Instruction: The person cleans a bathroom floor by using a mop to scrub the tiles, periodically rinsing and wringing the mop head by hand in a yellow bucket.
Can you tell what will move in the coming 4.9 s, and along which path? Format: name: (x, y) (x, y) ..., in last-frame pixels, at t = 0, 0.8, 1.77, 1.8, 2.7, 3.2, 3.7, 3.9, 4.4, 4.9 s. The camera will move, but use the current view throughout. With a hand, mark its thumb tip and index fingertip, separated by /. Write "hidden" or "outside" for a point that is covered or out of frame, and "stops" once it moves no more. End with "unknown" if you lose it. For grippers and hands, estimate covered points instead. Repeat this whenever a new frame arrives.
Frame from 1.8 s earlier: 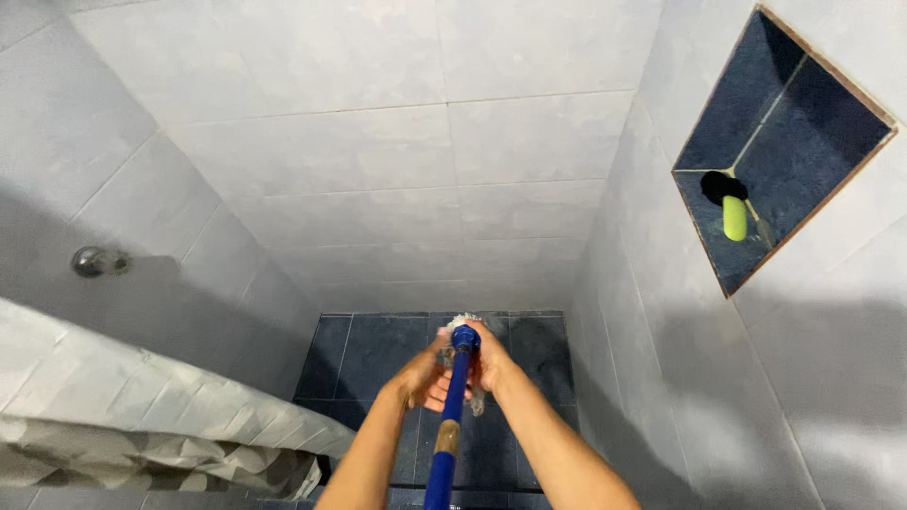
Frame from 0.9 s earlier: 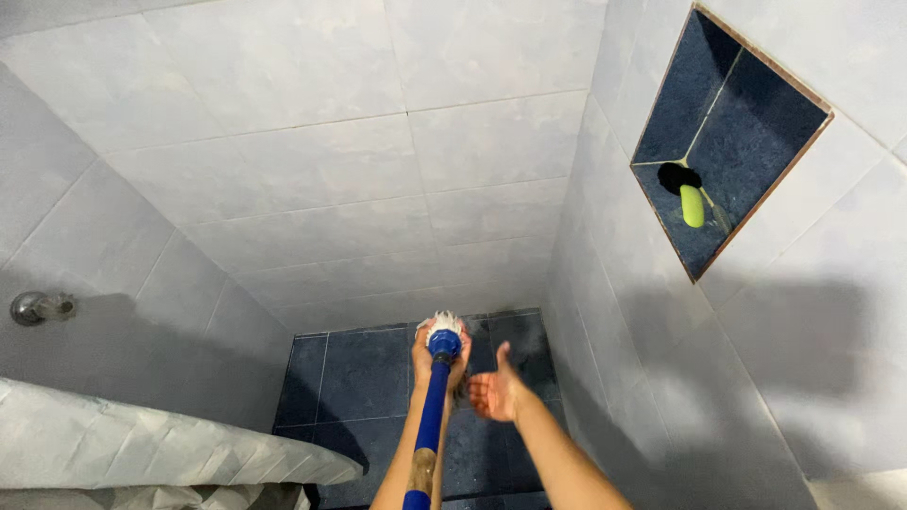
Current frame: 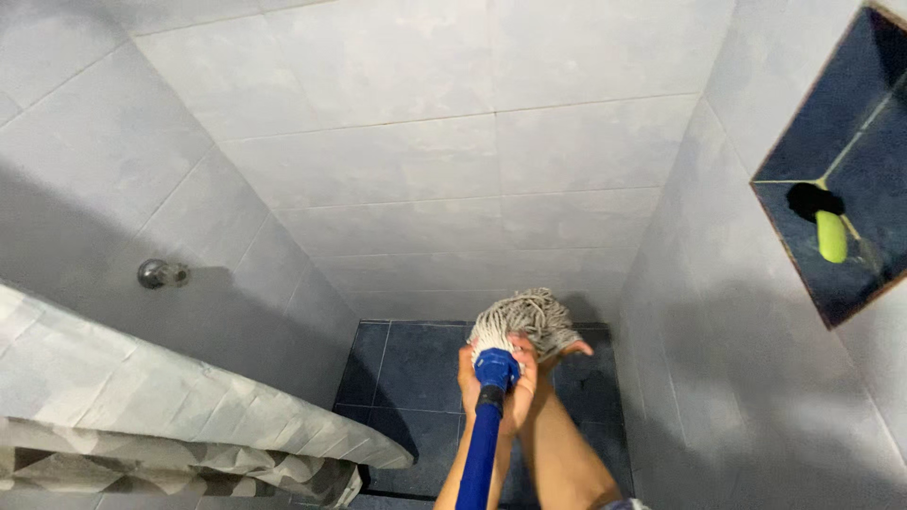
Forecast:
string mop with blue handle: (495, 375) (519, 403) (525, 401) (525, 398) (536, 373) (548, 381) (533, 419) (541, 423) (527, 401) (510, 368)
left hand: (473, 339)/(506, 325) (538, 379)/(543, 384) (543, 378)/(519, 356) (539, 370)/(517, 350) (532, 331)/(550, 349) (548, 341)/(569, 357) (561, 427)/(535, 413) (566, 425)/(543, 412) (548, 401)/(529, 388) (540, 362)/(516, 317)
right hand: (511, 352)/(510, 336) (556, 281)/(558, 278) (549, 296)/(577, 283) (553, 293)/(583, 278) (619, 340)/(597, 325) (625, 318)/(595, 306) (548, 302)/(548, 298) (529, 314)/(562, 285) (546, 298)/(561, 286) (584, 299)/(566, 309)

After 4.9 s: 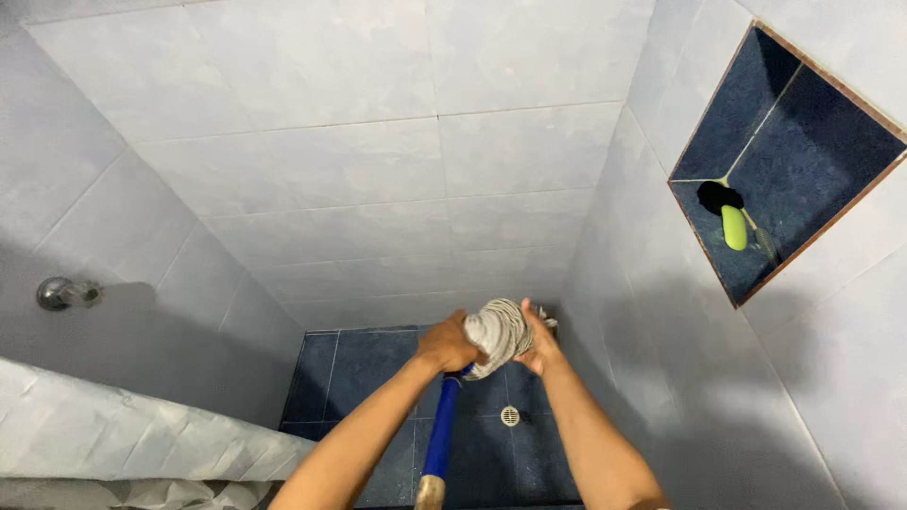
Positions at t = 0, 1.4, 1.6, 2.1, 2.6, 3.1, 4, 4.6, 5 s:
string mop with blue handle: (459, 371) (470, 408) (463, 403) (447, 406) (445, 407) (437, 407) (450, 394) (451, 378) (425, 412)
left hand: (486, 364)/(463, 321) (483, 381)/(497, 383) (493, 386)/(491, 354) (478, 403)/(453, 350) (475, 397)/(447, 348) (469, 396)/(457, 339) (483, 374)/(458, 335) (455, 320)/(426, 323) (410, 358)/(409, 379)
right hand: (528, 299)/(513, 310) (536, 287)/(515, 277) (520, 293)/(520, 281) (484, 298)/(511, 302) (492, 305)/(516, 301) (525, 299)/(510, 299) (528, 302)/(528, 317) (574, 310)/(525, 318) (555, 314)/(496, 322)

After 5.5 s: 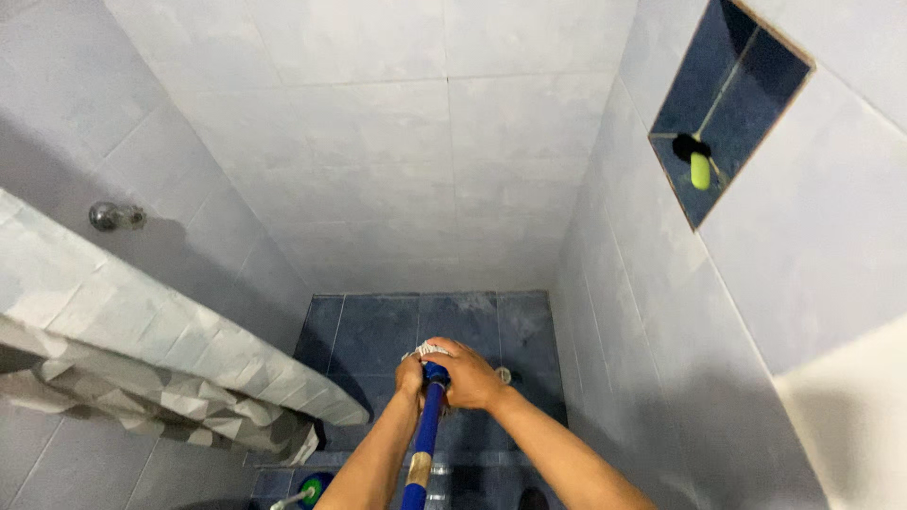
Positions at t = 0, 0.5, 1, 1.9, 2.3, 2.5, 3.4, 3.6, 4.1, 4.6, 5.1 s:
string mop with blue handle: (434, 397) (396, 431) (361, 393) outside outside outside outside outside outside outside outside
left hand: (417, 350)/(429, 354) (411, 379)/(408, 372) (451, 483)/(439, 492) outside outside outside unknown
right hand: (432, 397)/(421, 362) (424, 421)/(414, 406) (443, 464)/(447, 457) outside outside outside outside outside outside outside outside

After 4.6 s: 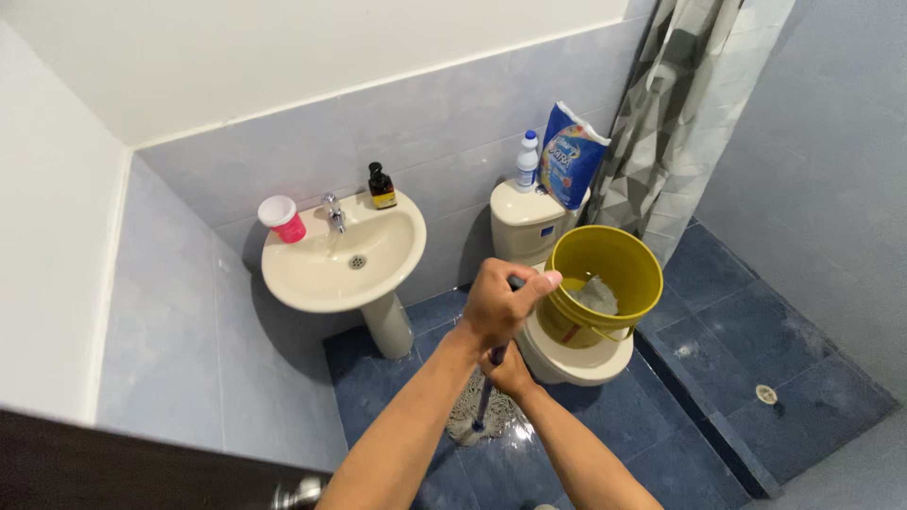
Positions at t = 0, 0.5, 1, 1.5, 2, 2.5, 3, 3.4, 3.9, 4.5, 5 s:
string mop with blue handle: (489, 380) (484, 264) (499, 233) (500, 228) (489, 228) (499, 224) (489, 246) (468, 225) (467, 256) (448, 235) (465, 245)
left hand: (554, 276)/(536, 310) (566, 229)/(554, 242) (563, 160)/(552, 175) (526, 111)/(510, 136) (554, 193)/(535, 208) (520, 114)/(507, 141) (535, 175)/(527, 189) (536, 174)/(524, 195) (515, 160)/(505, 183) (528, 172)/(521, 193) (470, 127)/(460, 157)
right hand: (477, 356)/(485, 354) (492, 273)/(496, 251) (494, 236)/(494, 218) (475, 240)/(490, 254) (499, 233)/(497, 240) (481, 232)/(492, 245) (489, 233)/(487, 245) (502, 222)/(490, 227) (453, 239)/(455, 247) (452, 254)/(457, 258) (451, 268)/(465, 273)

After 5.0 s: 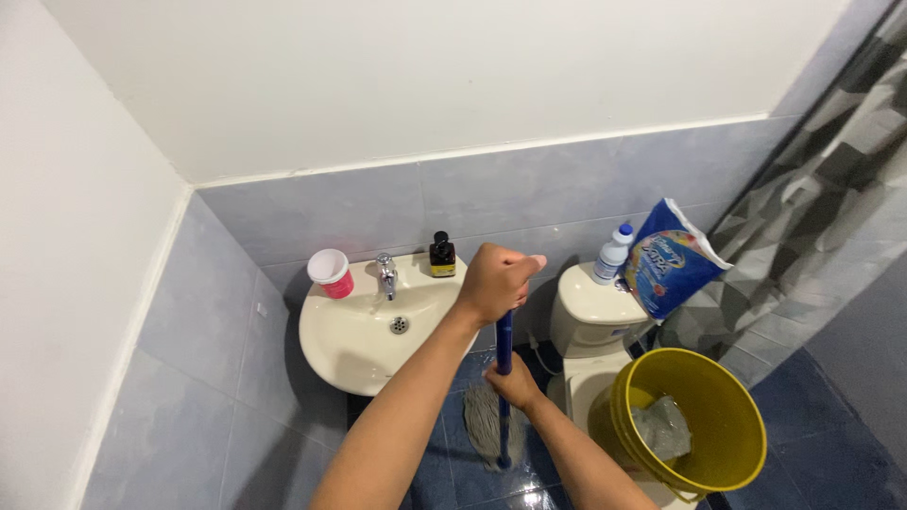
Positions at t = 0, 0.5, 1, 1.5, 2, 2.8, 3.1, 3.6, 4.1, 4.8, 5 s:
string mop with blue handle: (503, 375) (491, 392) (489, 391) (486, 419) outside outside outside outside outside outside outside
left hand: (538, 256)/(517, 292) (547, 305)/(543, 319) (544, 312)/(511, 343) (544, 325)/(515, 365) (569, 419)/(550, 468) outside outside outside outside outside outside
right hand: (482, 373)/(499, 384) (473, 367)/(473, 343) (465, 362)/(466, 339) (468, 402)/(485, 411) (503, 470)/(517, 482) outside outside outside outside outside outside

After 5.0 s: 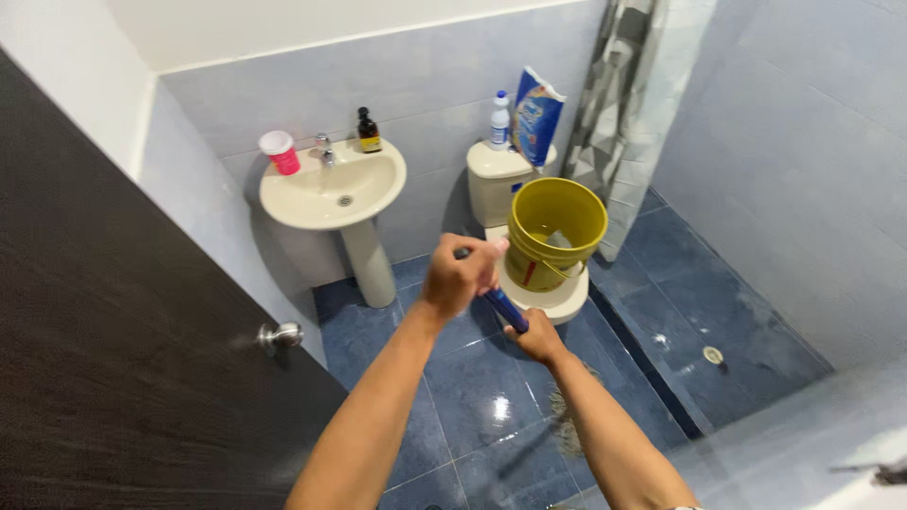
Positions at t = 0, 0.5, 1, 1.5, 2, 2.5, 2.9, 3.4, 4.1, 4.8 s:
string mop with blue handle: (523, 329) (442, 365) (357, 339) (419, 377) (552, 392) (628, 393) (624, 400) (654, 327) (645, 352) (670, 330)
left hand: (499, 243)/(482, 279) (480, 274)/(467, 300) (421, 297)/(412, 301) (439, 278)/(426, 303) (609, 305)/(592, 335) (647, 313)/(634, 341) (690, 356)/(662, 363) (702, 249)/(676, 277) (741, 328)/(707, 335) (834, 279)/(759, 295)
right hand: (506, 331)/(521, 331) (423, 323)/(416, 305) (400, 327)/(384, 320) (402, 377)/(424, 370) (523, 370)/(530, 364) (601, 370)/(610, 375) (621, 359)/(621, 356) (656, 335)/(657, 343) (674, 357)/(681, 357) (702, 317)/(705, 317)

